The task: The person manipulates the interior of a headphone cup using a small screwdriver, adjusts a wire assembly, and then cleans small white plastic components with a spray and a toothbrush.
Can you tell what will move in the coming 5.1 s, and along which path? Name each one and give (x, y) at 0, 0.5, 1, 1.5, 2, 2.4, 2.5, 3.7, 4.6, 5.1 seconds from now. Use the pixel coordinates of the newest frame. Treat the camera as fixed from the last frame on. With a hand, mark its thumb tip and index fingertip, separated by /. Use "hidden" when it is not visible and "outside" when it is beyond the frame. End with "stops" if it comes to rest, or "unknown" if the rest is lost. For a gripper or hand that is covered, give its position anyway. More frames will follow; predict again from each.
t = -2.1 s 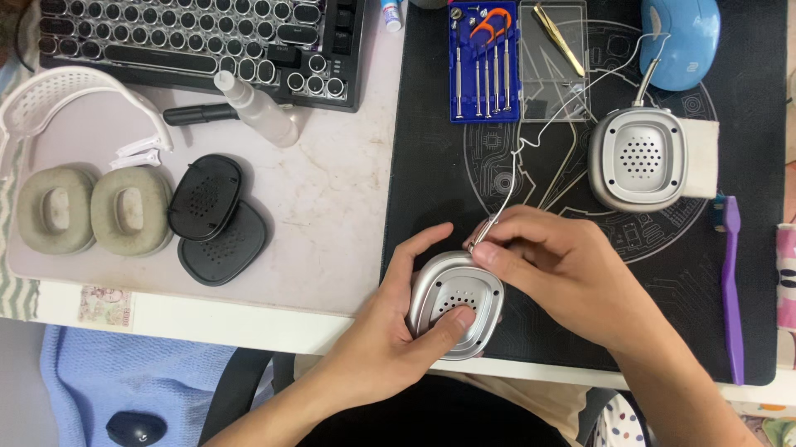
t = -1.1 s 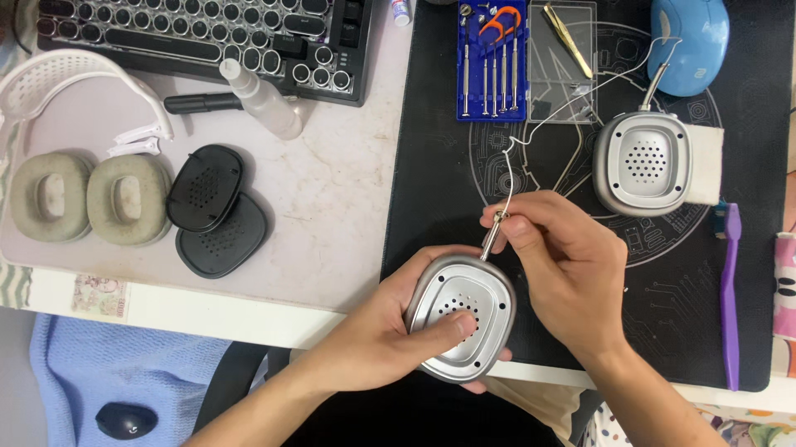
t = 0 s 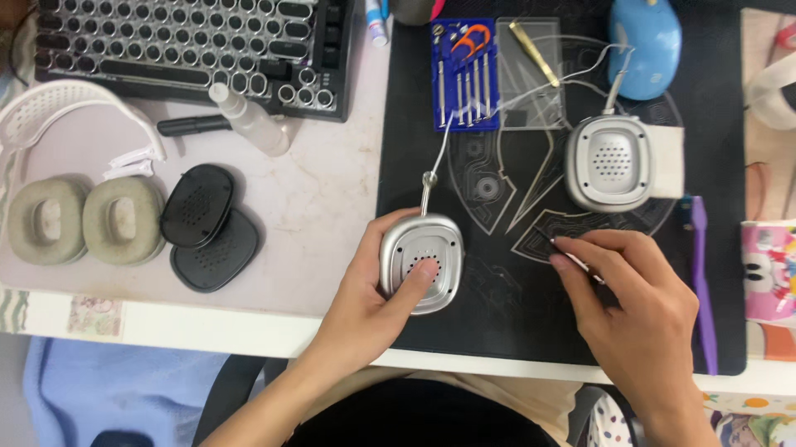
silver headphone ear cup: (422, 263) (429, 268) (413, 263) (401, 268) (405, 267) (414, 265) (415, 266) (411, 267) (406, 266) (415, 265)
left hand: (431, 264)/(420, 215) (437, 267)/(399, 200) (440, 319)/(408, 215) (433, 319)/(401, 219) (436, 315)/(404, 221) (445, 320)/(405, 220) stops
right hand: (559, 253)/(559, 243) (564, 121)/(566, 111) (506, 158)/(505, 157) (449, 239)/(452, 233) (550, 161)/(551, 155) (571, 111)/(565, 102) (567, 114)/(556, 105) (540, 128)/(545, 123) (468, 290)/(455, 287) (573, 139)/(575, 131)

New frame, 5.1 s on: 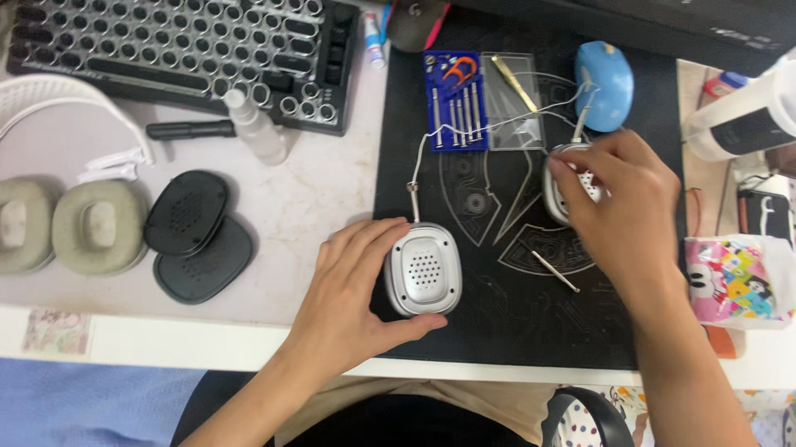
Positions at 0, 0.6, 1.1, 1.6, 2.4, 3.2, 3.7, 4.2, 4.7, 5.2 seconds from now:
silver headphone ear cup: (423, 269) (423, 265) (423, 265) (420, 269) (397, 286) stops
left hand: (444, 323)/(409, 228) (443, 318)/(406, 227) (443, 319)/(406, 226) (442, 321)/(406, 227) (380, 264)/(387, 249) (367, 255)/(368, 250) (360, 246)/(364, 239) (358, 247)/(361, 235) (366, 255)/(366, 243) (378, 274)/(380, 266)
right hand: (555, 160)/(556, 153) (530, 130)/(520, 117) (521, 125)/(517, 120) (518, 125)/(524, 122) (392, 260)/(393, 255) (385, 254)/(385, 255) (404, 232)/(403, 229) (408, 245)/(392, 242) (391, 252)/(387, 238) (392, 270)/(389, 263)

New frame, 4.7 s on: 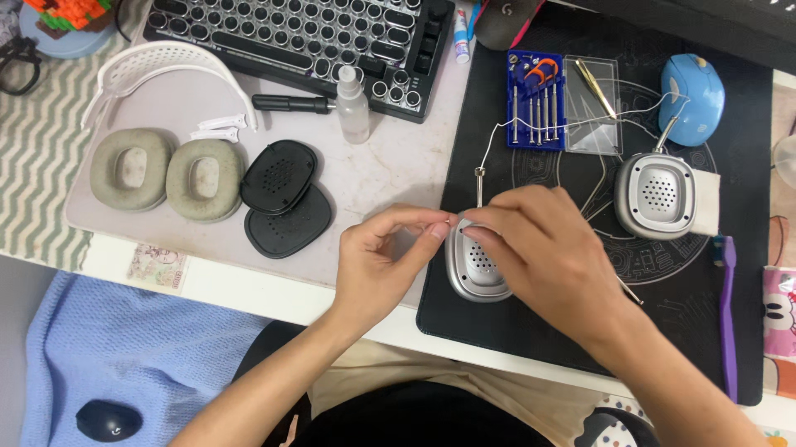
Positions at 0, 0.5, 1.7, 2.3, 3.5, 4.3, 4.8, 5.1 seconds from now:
silver headphone ear cup: (480, 256) (480, 256) (480, 256) (496, 249) (501, 246) (497, 249) stops
small silver screwdriver: (628, 289) (628, 289) (628, 289) (628, 289) (551, 215) hidden hidden hidden
left hand: (445, 230)/(447, 218) (455, 248)/(460, 240) (450, 230)/(454, 221) (489, 311)/(465, 205) (505, 304)/(496, 210) stops
right hand: (471, 229)/(469, 215) (471, 245)/(468, 239) (469, 281)/(472, 283) (648, 268)/(649, 252) (539, 226)/(535, 214) (511, 236)/(573, 250) (522, 230)/(554, 233) (514, 243)/(552, 233)

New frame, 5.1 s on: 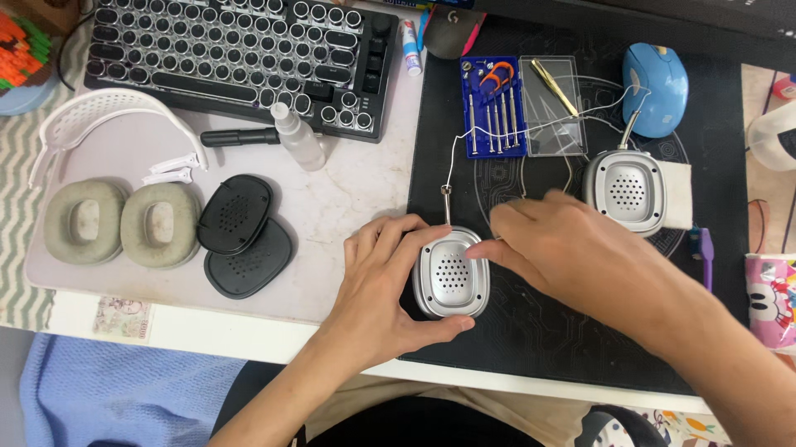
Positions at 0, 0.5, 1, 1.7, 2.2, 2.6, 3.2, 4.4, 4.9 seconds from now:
left hand: (470, 326)/(450, 232) (471, 325)/(450, 231) (469, 326)/(451, 232) (470, 328)/(461, 231) (469, 332)/(459, 231) (471, 331)/(459, 231) (468, 332)/(457, 230) (463, 332)/(432, 232) (462, 331)/(434, 232)
right hand: (475, 261)/(514, 246) (476, 247)/(513, 246) (487, 249)/(490, 244) (475, 246)/(520, 257) (487, 249)/(492, 245) (479, 252)/(499, 243) (464, 259)/(464, 244) (463, 236)/(461, 248) (462, 242)/(451, 239)

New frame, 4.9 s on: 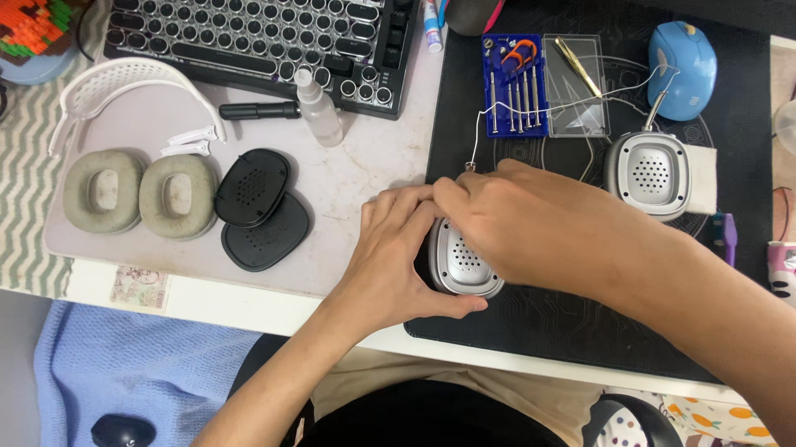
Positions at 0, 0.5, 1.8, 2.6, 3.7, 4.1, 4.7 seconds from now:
silver headphone ear cup: (466, 255) (468, 255) (469, 252) (471, 253) (475, 254) (478, 242) (477, 242)
small silver screwdriver: hidden hidden (508, 225) (505, 225) (519, 245) (525, 253) hidden
left hand: (481, 308)/(455, 209) (482, 310)/(455, 216) (481, 311)/(464, 211) (483, 313)/(465, 211) (491, 311)/(469, 211) (506, 294)/(458, 201) (505, 292)/(456, 203)
right hand: (483, 221)/(472, 216) (474, 210)/(461, 209) (571, 206)/(537, 228) (522, 229)/(535, 234) (489, 230)/(513, 219) (562, 247)/(543, 262) (498, 257)/(545, 252)

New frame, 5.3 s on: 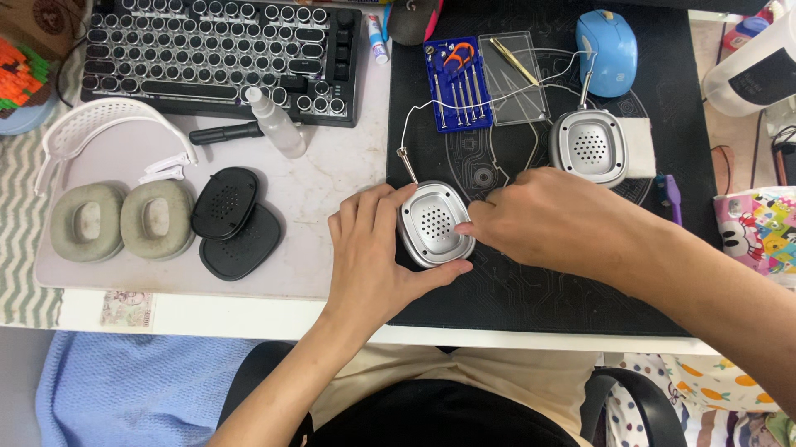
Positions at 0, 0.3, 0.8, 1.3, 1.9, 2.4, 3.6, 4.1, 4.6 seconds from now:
left hand: (467, 268)/(413, 191) (467, 269)/(411, 192) (469, 269)/(413, 190) (469, 269)/(413, 192) (450, 269)/(417, 188) (452, 269)/(418, 188) (448, 268)/(415, 191) stops
right hand: (465, 237)/(499, 222) (505, 216)/(496, 227) (476, 231)/(492, 228) (458, 232)/(499, 223) (519, 221)/(496, 227) (490, 229)/(497, 225) (438, 247)/(456, 264) (460, 242)/(449, 264) (463, 234)/(449, 250)

